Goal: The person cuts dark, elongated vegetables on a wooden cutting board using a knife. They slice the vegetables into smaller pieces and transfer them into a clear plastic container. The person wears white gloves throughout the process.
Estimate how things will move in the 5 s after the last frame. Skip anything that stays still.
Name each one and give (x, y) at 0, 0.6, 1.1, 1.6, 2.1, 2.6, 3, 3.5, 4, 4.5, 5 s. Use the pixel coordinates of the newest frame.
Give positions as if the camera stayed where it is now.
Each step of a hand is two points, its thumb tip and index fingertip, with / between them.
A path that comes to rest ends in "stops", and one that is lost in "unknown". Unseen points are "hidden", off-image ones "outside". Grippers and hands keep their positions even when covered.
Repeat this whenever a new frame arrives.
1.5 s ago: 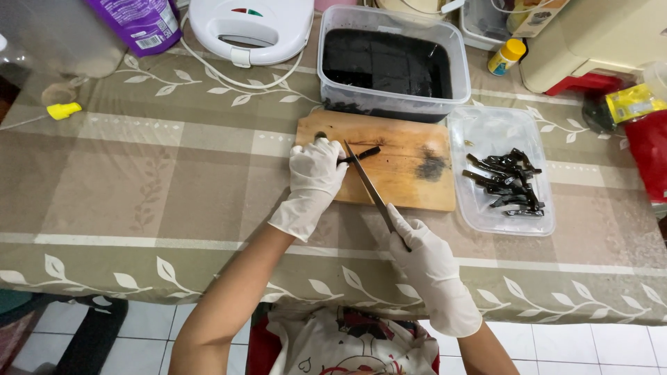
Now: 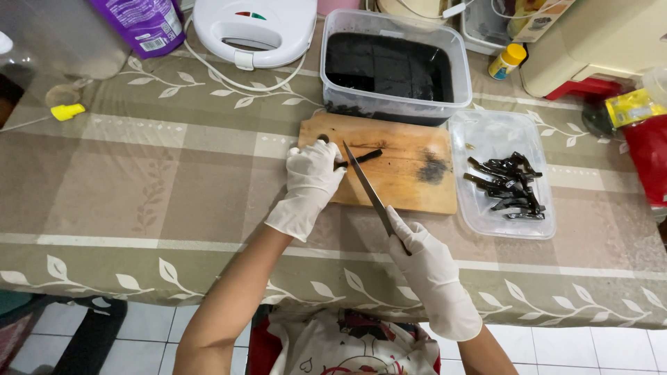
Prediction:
steel kitchen knife: (375, 199) (368, 200) (365, 198) (377, 195) (362, 191) stops
dark vegetable strip: (367, 156) (367, 156) (367, 156) (367, 156) (367, 156) (367, 156) (367, 156) (368, 155) (368, 158) (366, 156) (392, 144)
left hand: (341, 169)/(336, 161) (338, 168)/(332, 161) (339, 167)/(332, 162) (332, 144)/(323, 142) (346, 163)/(342, 144) (353, 170)/(348, 150) (357, 167)/(351, 153) (361, 168)/(358, 152) (360, 167)/(357, 150) (364, 167)/(357, 147) (391, 153)/(388, 137)
right hand: (391, 243)/(390, 209) (384, 242)/(382, 210) (383, 238)/(380, 205) (400, 234)/(395, 204) (399, 207)/(379, 193) (395, 213)/(376, 190) (388, 172)/(380, 155) (372, 162)/(364, 146) (368, 174)/(360, 148) (365, 169)/(361, 144) (386, 160)/(387, 136)

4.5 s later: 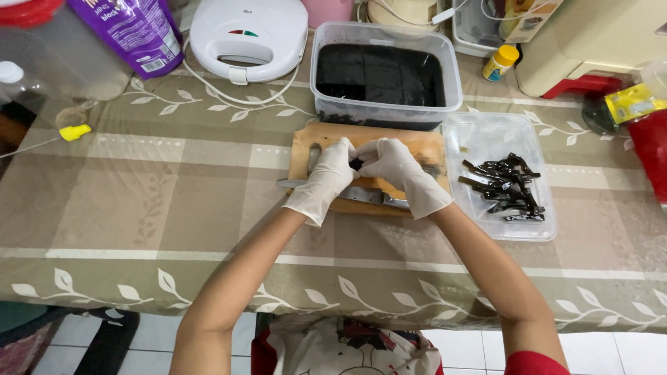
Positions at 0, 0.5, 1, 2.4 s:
dark vegetable strip: (355, 164) (381, 151) (427, 149) (422, 148)
left hand: (357, 175)/(350, 155) (384, 160)/(382, 143) (424, 151)/(425, 140) (320, 161)/(315, 137)
right hand: (357, 177)/(353, 152) (376, 167)/(377, 143) (426, 156)/(426, 137) (355, 176)/(344, 170)

